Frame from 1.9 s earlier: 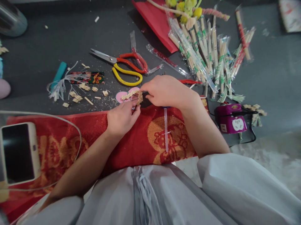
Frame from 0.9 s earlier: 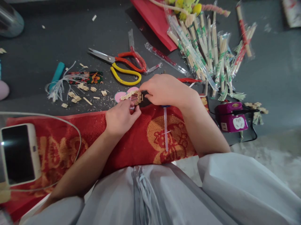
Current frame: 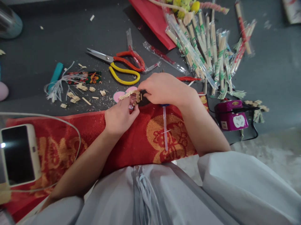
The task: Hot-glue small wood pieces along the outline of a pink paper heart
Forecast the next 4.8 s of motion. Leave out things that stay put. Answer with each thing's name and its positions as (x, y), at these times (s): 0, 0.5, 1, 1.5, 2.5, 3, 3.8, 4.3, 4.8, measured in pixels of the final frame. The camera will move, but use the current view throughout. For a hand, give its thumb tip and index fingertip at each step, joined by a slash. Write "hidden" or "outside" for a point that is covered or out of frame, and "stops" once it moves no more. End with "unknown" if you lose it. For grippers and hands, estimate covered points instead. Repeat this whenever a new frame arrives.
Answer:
small wood piece: (137, 101) (137, 101) (137, 101) (135, 101) hidden hidden (133, 103) (134, 104) (134, 106)
left hand: (133, 106)/(129, 103) (133, 106)/(129, 104) (133, 106)/(129, 104) (133, 107)/(127, 102) (130, 104)/(134, 98) (130, 105)/(133, 100) (130, 105)/(131, 99) (133, 105)/(130, 102) (134, 109)/(130, 107)
right hand: (148, 93)/(144, 96) (149, 92)/(144, 95) (149, 91)/(142, 92) (145, 94)/(141, 94) (142, 95)/(137, 91) (141, 96)/(137, 91) (148, 92)/(139, 87) (149, 90)/(141, 87) (152, 89)/(146, 85)

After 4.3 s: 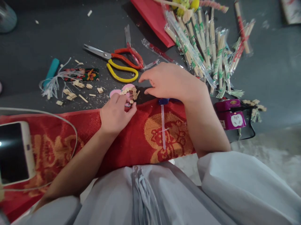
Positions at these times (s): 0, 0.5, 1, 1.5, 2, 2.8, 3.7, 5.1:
small wood piece: (132, 102) (132, 105) (138, 111) (139, 115) (140, 116) (137, 109) hidden hidden
left hand: (131, 103)/(128, 100) (132, 107)/(128, 106) (136, 113)/(133, 114) (137, 118)/(134, 118) (136, 117)/(134, 119) (133, 113)/(135, 107) (136, 116)/(138, 112) (134, 119)/(131, 121)
right hand: (147, 88)/(139, 85) (150, 87)/(144, 83) (149, 95)/(152, 96) (151, 106)/(151, 109) (152, 102)/(152, 104) (138, 114)/(137, 111) (146, 110)/(140, 114) (146, 113)/(137, 101)

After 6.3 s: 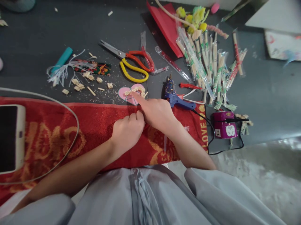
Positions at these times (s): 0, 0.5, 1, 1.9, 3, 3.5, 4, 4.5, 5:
left hand: (136, 121)/(134, 122) (135, 121)/(135, 122) (131, 116)/(131, 109) (132, 114)/(130, 103) (134, 113)/(130, 107) (133, 115)/(130, 109) (133, 114)/(129, 109) (133, 113)/(129, 110) (134, 110)/(130, 106)
right hand: (143, 106)/(133, 92) (143, 106)/(132, 95) (144, 106)/(134, 93) (143, 106)/(132, 93) (155, 108)/(145, 97) (153, 112)/(142, 101) (150, 115)/(140, 106) (149, 117)/(139, 108) (155, 110)/(148, 109)

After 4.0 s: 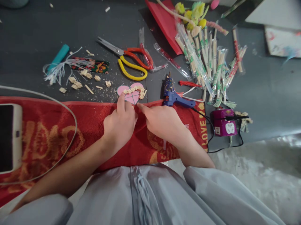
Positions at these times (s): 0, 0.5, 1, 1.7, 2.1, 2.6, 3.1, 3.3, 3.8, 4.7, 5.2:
small wood piece: hidden hidden (134, 105) (138, 101) stops
left hand: (131, 112)/(128, 108) (131, 111)/(128, 108) (132, 108)/(129, 105) (136, 104)/(136, 98) (136, 105)/(135, 98) (137, 103)/(136, 100) (137, 102)/(137, 101) (137, 101)/(137, 100) (137, 101)/(137, 101) (137, 103)/(136, 97) (135, 103)/(137, 95)
right hand: (149, 113)/(139, 104) (147, 116)/(138, 106) (154, 109)/(147, 108) (150, 103)/(148, 101) (149, 102)/(148, 98) (149, 101)/(147, 100) (148, 101)/(146, 102) (149, 101)/(146, 99) (147, 102)/(145, 102) (149, 101)/(147, 99) (149, 99)/(144, 95)

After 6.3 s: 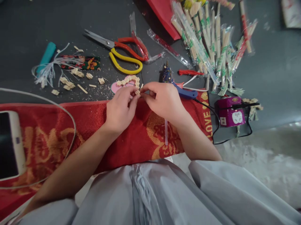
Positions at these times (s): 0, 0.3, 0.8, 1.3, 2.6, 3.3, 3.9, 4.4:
small wood piece: (137, 92) (138, 93) (140, 97) (143, 101) (143, 102) (140, 97) (138, 99) (140, 102)
left hand: (135, 96)/(136, 90) (136, 97)/(136, 90) (137, 100)/(142, 95) (140, 103)/(147, 99) (140, 103)/(146, 100) (142, 100)/(142, 94) (141, 102)/(141, 97) (142, 103)/(149, 98)
right hand: (145, 94)/(140, 94) (141, 94)/(139, 95) (140, 97)/(143, 99) (140, 103)/(145, 102) (147, 103)/(147, 105) (144, 98)/(143, 97) (142, 98)/(137, 102) (146, 98)/(142, 105)

